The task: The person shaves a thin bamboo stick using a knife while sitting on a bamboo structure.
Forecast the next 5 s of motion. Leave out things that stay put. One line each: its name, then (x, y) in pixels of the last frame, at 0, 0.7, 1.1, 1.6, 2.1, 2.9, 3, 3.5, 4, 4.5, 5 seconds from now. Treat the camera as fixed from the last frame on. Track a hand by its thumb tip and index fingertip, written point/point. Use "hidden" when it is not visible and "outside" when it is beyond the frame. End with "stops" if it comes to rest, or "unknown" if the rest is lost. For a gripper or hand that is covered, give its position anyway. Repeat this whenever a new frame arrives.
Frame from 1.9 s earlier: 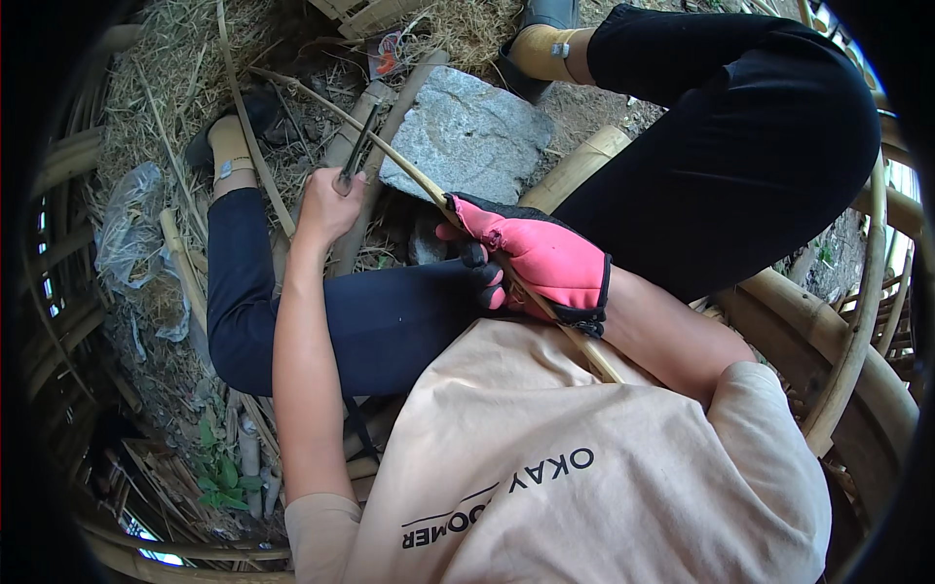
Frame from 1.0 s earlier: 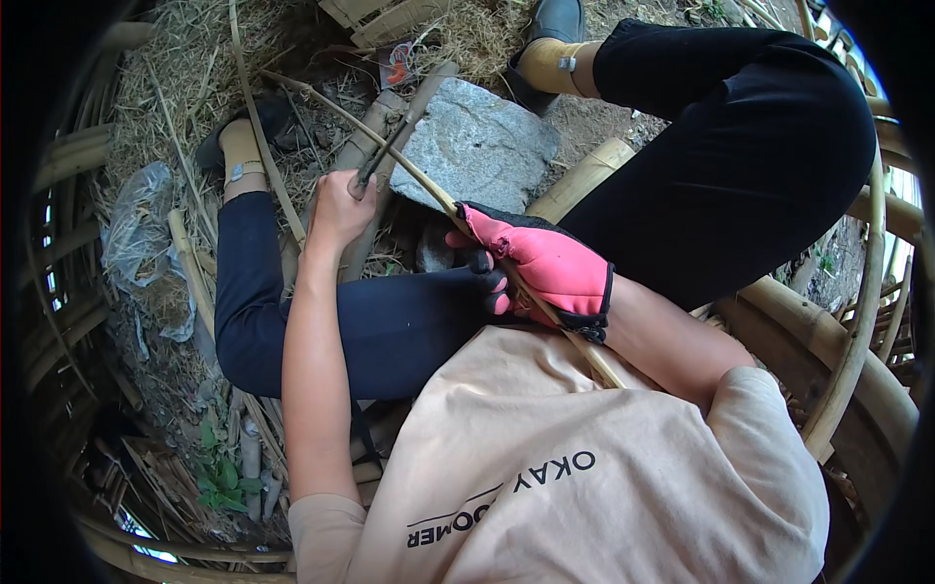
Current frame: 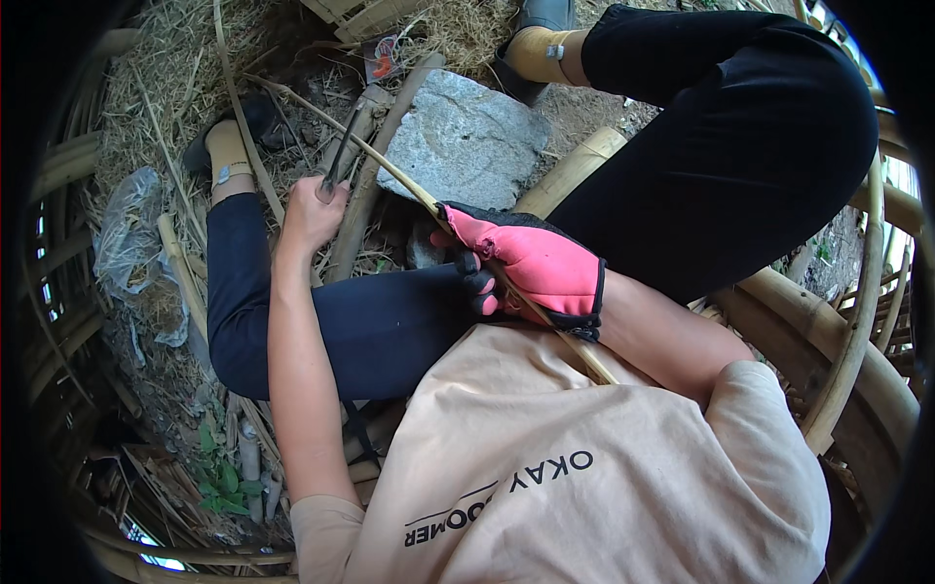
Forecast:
dark metal knife: (340, 150) (356, 159) (327, 148) (365, 152) (321, 148) (326, 140) (335, 139) (312, 134) (324, 131) (323, 130) (326, 120)
left hand: (343, 184)/(331, 200) (356, 187)/(344, 201) (329, 180)/(325, 192) (356, 173)/(345, 184) (324, 177)/(320, 190) (336, 168)/(327, 189) (342, 167)/(328, 187) (328, 169)/(322, 187) (334, 168)/(327, 184) (329, 165)/(323, 178) (330, 155)/(321, 170)

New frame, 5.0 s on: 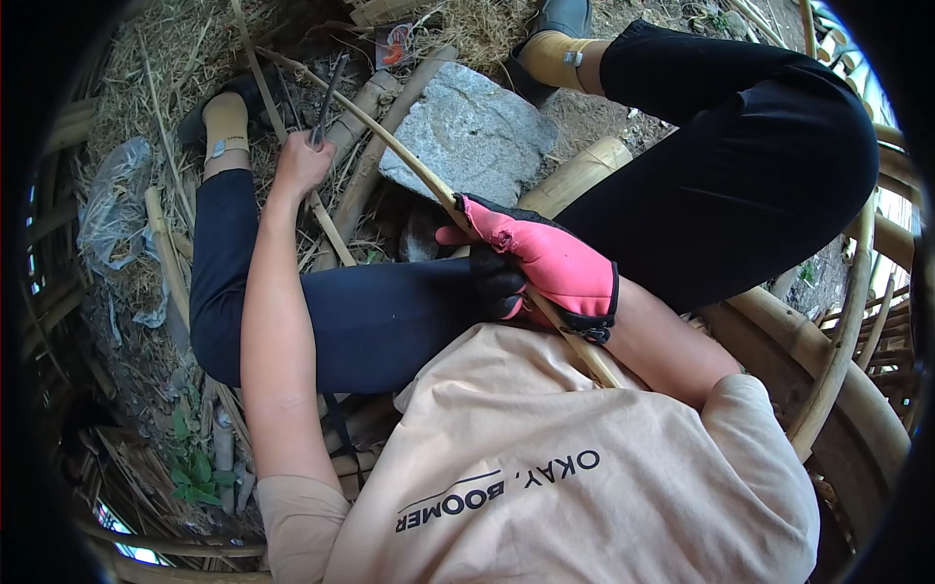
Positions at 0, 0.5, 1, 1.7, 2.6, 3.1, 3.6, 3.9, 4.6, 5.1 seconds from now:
dark metal knife: (326, 105) (322, 107) (324, 104) (393, 160) (408, 183) (402, 184) (359, 163) (399, 174) (377, 170) (366, 160)
left hand: (327, 141)/(316, 156) (323, 143)/(315, 156) (321, 139)/(314, 148) (375, 186)/(354, 197) (384, 208)/(369, 210) (372, 206)/(359, 210) (354, 190)/(336, 206) (381, 194)/(364, 206) (365, 187)/(344, 206) (351, 182)/(333, 197)
right hand: (469, 203)/(444, 244) (473, 204)/(445, 245) (473, 201)/(444, 241) (459, 222)/(437, 241) (460, 209)/(439, 248) (458, 203)/(445, 245) (456, 219)/(439, 249) (459, 210)/(441, 247) stops

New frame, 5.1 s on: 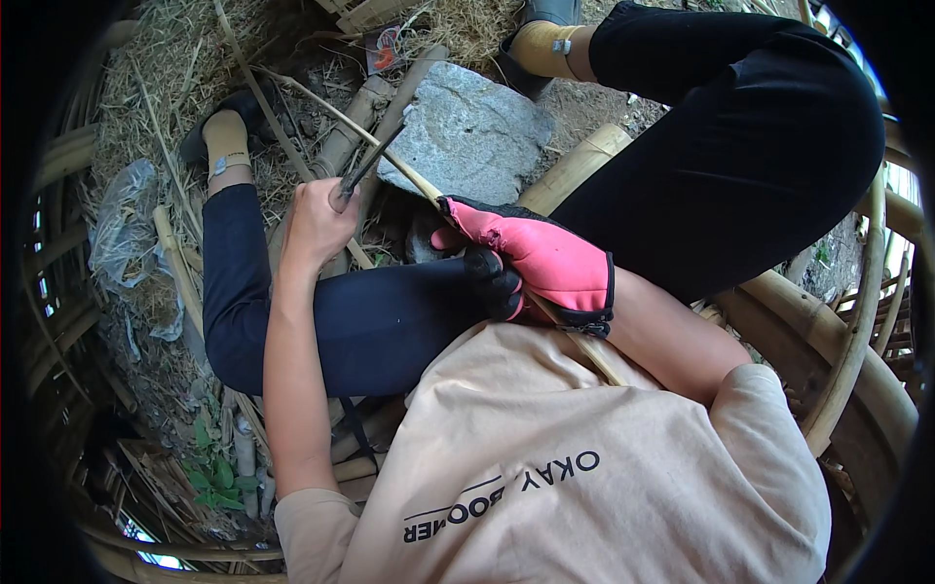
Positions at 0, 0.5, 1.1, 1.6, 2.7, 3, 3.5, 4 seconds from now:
dark metal knife: (367, 164) (368, 144) (388, 151) (410, 177) (379, 153) (350, 144) (368, 144) (382, 142)
left hand: (353, 186)/(337, 201) (343, 177)/(334, 186) (358, 179)/(349, 185) (387, 201)/(373, 211) (377, 187)/(356, 205) (356, 177)/(339, 194) (365, 178)/(349, 194) (371, 169)/(354, 185)

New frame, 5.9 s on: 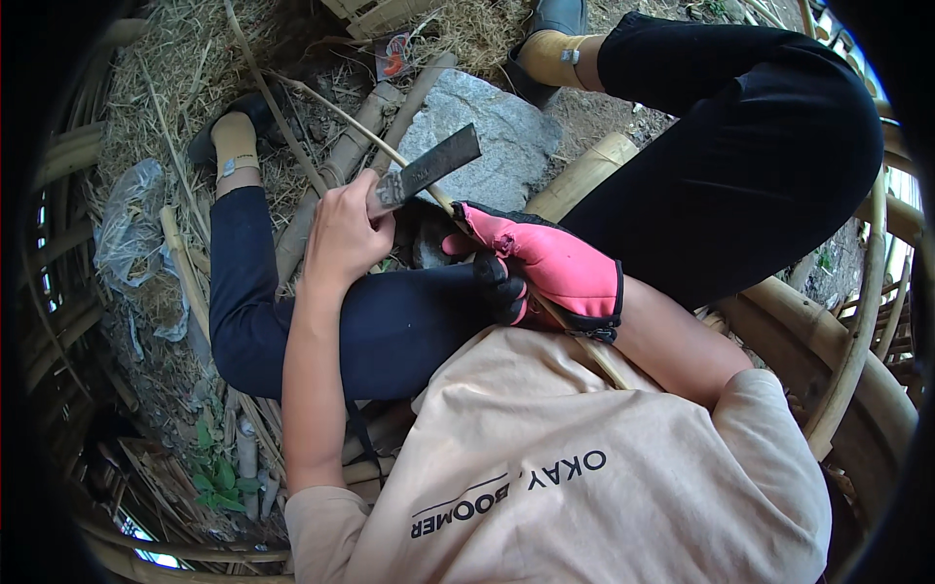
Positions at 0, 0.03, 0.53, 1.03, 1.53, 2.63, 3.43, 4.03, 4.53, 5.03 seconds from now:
dark metal knife: (421, 172) (426, 171) (418, 170) (423, 199) (414, 195) (353, 162) (402, 175) (355, 152) (349, 147) (387, 160)
left hand: (379, 198)/(367, 194) (382, 203)/(372, 193) (388, 212)/(372, 201) (402, 222)/(383, 235) (386, 218)/(374, 227) (347, 199)/(335, 210) (381, 208)/(361, 223) (345, 189)/(336, 200) (348, 180)/(339, 193) (367, 187)/(354, 200)

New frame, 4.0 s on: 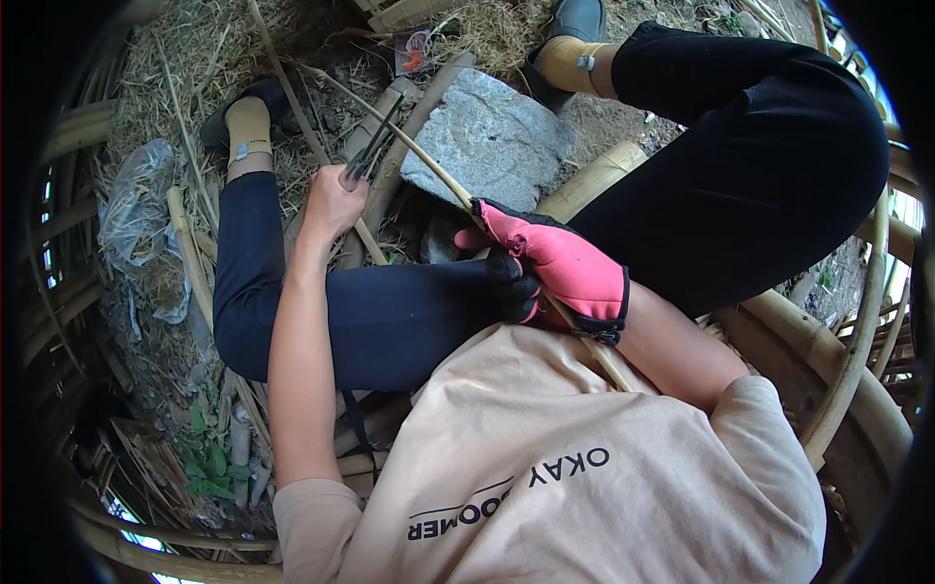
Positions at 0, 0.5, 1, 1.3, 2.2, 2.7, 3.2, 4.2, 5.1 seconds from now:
dark metal knife: (373, 143) (367, 138) (404, 153) (347, 134) (344, 131) (407, 162) (421, 165) (422, 152) (409, 140)
left hand: (360, 178)/(350, 189) (364, 170)/(354, 182) (383, 178)/(368, 190) (346, 169)/(339, 182) (347, 164)/(342, 176) (394, 185)/(371, 198) (403, 188)/(382, 195) (396, 177)/(387, 181) (402, 172)/(378, 176)

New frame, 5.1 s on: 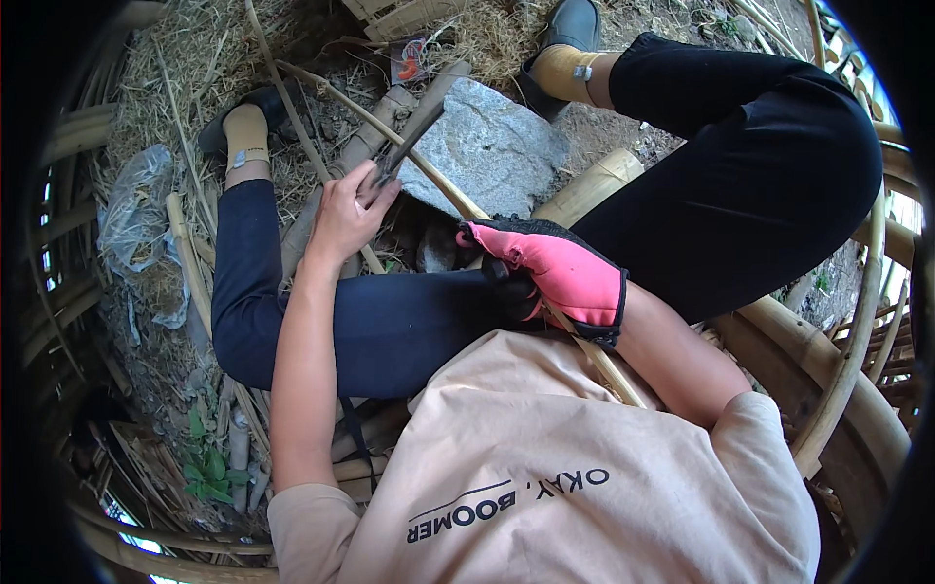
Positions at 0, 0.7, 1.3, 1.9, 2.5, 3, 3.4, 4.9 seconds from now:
dark metal knife: (400, 152) (383, 134) (408, 164) (407, 151) (362, 133) (408, 155) (383, 142) (375, 134)
left hand: (394, 184)/(370, 188) (389, 183)/(372, 190) (408, 180)/(384, 195) (413, 184)/(387, 195) (360, 169)/(352, 183) (390, 182)/(376, 191) (372, 174)/(363, 187) (353, 169)/(349, 174)

